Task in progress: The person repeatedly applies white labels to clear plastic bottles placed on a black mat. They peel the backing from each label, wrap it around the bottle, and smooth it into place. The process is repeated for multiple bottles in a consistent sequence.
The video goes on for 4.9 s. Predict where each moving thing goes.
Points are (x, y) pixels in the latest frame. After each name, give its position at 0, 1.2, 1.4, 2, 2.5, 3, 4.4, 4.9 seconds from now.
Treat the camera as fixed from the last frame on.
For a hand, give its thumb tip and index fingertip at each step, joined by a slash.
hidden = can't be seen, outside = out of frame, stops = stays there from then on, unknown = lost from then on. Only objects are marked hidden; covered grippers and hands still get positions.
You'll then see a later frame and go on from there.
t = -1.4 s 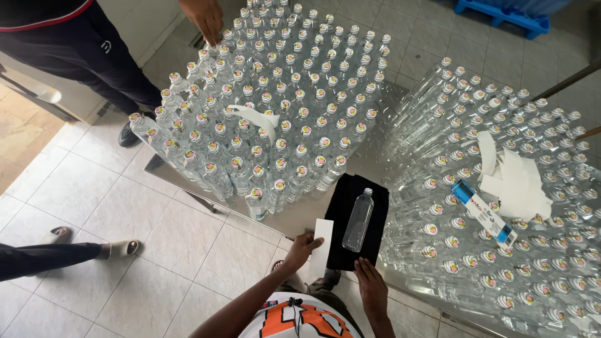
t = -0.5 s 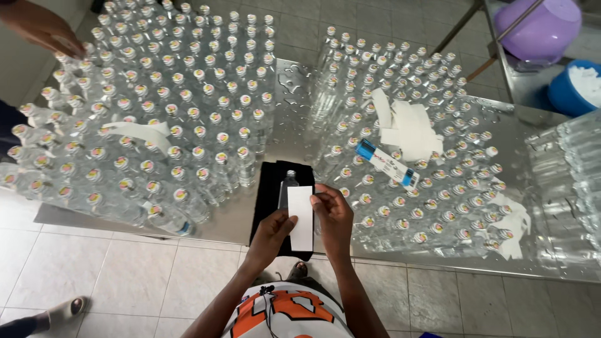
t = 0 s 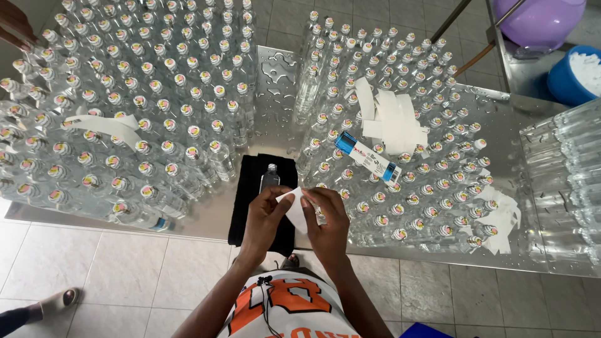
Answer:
white and blue bottle label: (296, 208) (299, 206) (306, 193) (286, 216) (275, 214) (274, 218) (283, 223) (283, 221)
left hand: (290, 196)/(293, 193) (291, 223)/(283, 201) (268, 210)/(260, 195) (271, 217)/(273, 203) (267, 223)/(265, 213) (270, 221)/(271, 214) (275, 220)/(276, 215) (281, 222)/(284, 217)
right hand: (302, 199)/(303, 191) (335, 189)/(339, 184) (350, 193)/(357, 190) (276, 226)/(281, 206) (271, 225)/(276, 207) (272, 227)/(272, 208) (279, 223)/(277, 215) (287, 222)/(283, 217)

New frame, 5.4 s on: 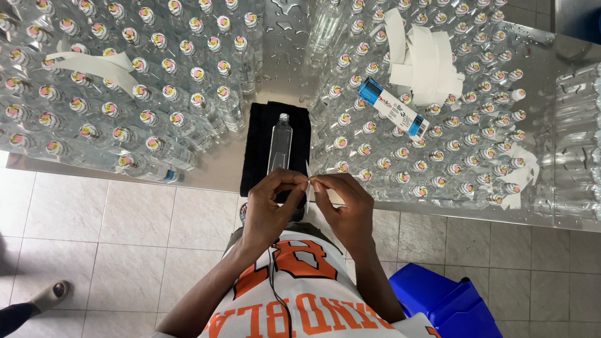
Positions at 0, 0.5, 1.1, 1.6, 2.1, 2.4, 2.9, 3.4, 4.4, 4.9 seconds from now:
white and blue bottle label: (309, 181) (307, 181) (303, 185) (306, 177) (307, 191) (308, 191) (297, 196) (300, 204) (323, 199) (321, 170)
left hand: (305, 184)/(308, 179) (305, 186)/(306, 179) (303, 183)/(306, 179) (297, 176)/(300, 173) (288, 172)/(291, 169) (286, 171)/(290, 165) (299, 176)/(300, 170) (310, 179)/(308, 169) (325, 203)/(330, 192) (301, 187)/(276, 148)
right hand: (316, 183)/(313, 178) (311, 187)/(309, 180) (310, 181)/(309, 173) (312, 175)/(311, 172) (320, 171)/(327, 153) (317, 179)/(318, 170) (319, 188)/(315, 187) (322, 192)/(319, 191) (325, 198)/(322, 198) (365, 187)/(362, 186)

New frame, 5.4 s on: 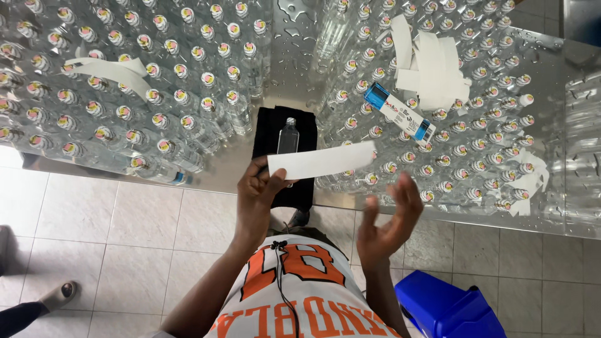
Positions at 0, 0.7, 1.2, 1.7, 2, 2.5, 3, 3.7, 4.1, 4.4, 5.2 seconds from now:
white and blue bottle label: (321, 161) (316, 190) (314, 195) (317, 196) (317, 207) (316, 225) (319, 200) (342, 193) (342, 195) (328, 196) (330, 199)
left hand: (281, 172)/(279, 159) (291, 189)/(293, 183) (294, 192)/(297, 189) (298, 192)/(303, 191) (298, 190)/(301, 180) (313, 194)/(314, 189) (327, 194)/(313, 170) (340, 208)/(343, 191) (337, 207)/(342, 191) (336, 204)/(342, 190) (342, 206)/(345, 195)
right hand: (373, 197)/(396, 185) (302, 196)/(309, 175) (304, 205)/(307, 185) (310, 206)/(320, 180) (324, 195)/(328, 178) (333, 200)/(329, 197) (338, 198)/(339, 195) (338, 202)/(342, 196) (339, 203)/(344, 195) (346, 207)/(348, 201) (348, 209)/(346, 203)

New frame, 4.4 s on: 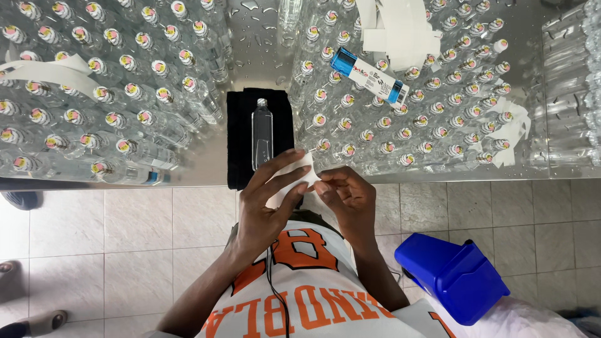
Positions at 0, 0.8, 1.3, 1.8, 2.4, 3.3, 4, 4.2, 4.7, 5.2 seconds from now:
white and blue bottle label: (299, 176) (300, 179) (314, 173) (312, 166) (313, 150) (283, 160) (310, 163) (339, 165) (390, 164) (351, 111)
left hand: (306, 183)/(309, 167) (313, 184)/(313, 173) (305, 185)/(306, 174) (297, 172)/(298, 169) (281, 180)/(289, 182) (270, 159)/(274, 151) (304, 163)/(309, 158) (323, 159)/(331, 157) (376, 159)/(382, 155) (310, 139)/(308, 136)
right hand: (321, 184)/(323, 177) (321, 186)/(320, 180) (315, 183)/(314, 177) (304, 182)/(303, 175) (348, 146)/(347, 144) (283, 171)/(279, 149) (319, 153)/(304, 145) (352, 147)/(338, 142) (397, 154)/(387, 149) (467, 33)/(447, 38)

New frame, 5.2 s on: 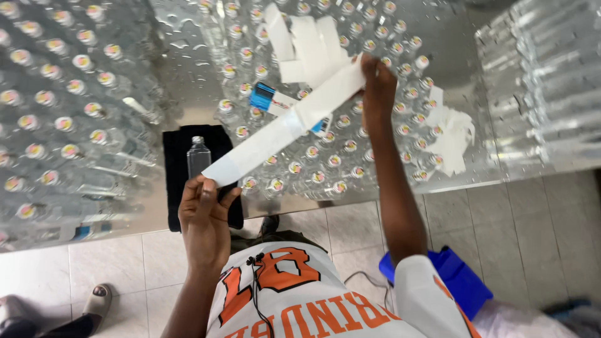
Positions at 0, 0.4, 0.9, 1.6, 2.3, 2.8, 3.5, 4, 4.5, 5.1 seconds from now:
white and blue bottle label: (252, 150) (163, 174) (159, 172) (166, 211) (197, 197) (200, 194) (200, 195) (201, 195) (203, 196) (190, 190)
white backing paper strip: (331, 92) (314, 77) stops
left hand: (207, 186)/(207, 181) (145, 189)/(148, 183) (116, 188)/(130, 175) (152, 200)/(151, 195) (174, 198)/(177, 202) (181, 192)/(181, 197) (181, 192)/(181, 198) (184, 194)/(185, 196) stops
right hand: (367, 58)/(355, 63) (329, 31)/(334, 11) (183, 175)/(183, 162) (180, 197)/(177, 186) (220, 198)/(224, 203) (222, 194)/(225, 201) (221, 195)/(224, 200) (220, 196)/(223, 198) (217, 196)/(223, 203) (190, 197)/(212, 179)

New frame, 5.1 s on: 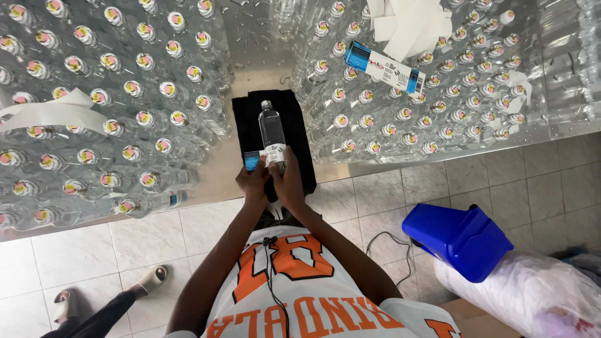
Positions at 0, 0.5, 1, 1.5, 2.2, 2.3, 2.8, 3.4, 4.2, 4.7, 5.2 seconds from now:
clear plastic bottle: (272, 135) (271, 138) (272, 128) (275, 127) (257, 171) (252, 173) (201, 179) (189, 170) stops
white and blue bottle label: (268, 156) (264, 156) (261, 149) (265, 148) (255, 178) (250, 181) hidden hidden hidden hidden hidden
clear plastic bottle: outside outside outside outside outside outside outside outside outside (291, 37) (285, 150)
white and blue bottle label: hidden hidden hidden hidden hidden hidden hidden (387, 70) (387, 70) (387, 67) (356, 104)
left hand: (263, 159)/(262, 164) (261, 157)/(258, 163) (256, 171)/(233, 153) (275, 168)/(253, 151) (266, 189)/(244, 168) (261, 191)/(240, 172) (212, 204)/(200, 197) (260, 163)/(261, 159) outside (284, 42)/(249, 27) (289, 123)/(269, 124)
right hand: (274, 162)/(289, 144) (262, 149)/(277, 145) (265, 150)/(269, 132) (259, 164)/(257, 132) (250, 195)/(247, 167) (245, 198)/(243, 167) (197, 188)/(203, 158) (263, 176)/(268, 147) (403, 113)/(403, 101) (394, 89)/(394, 79) (373, 122)/(377, 104)

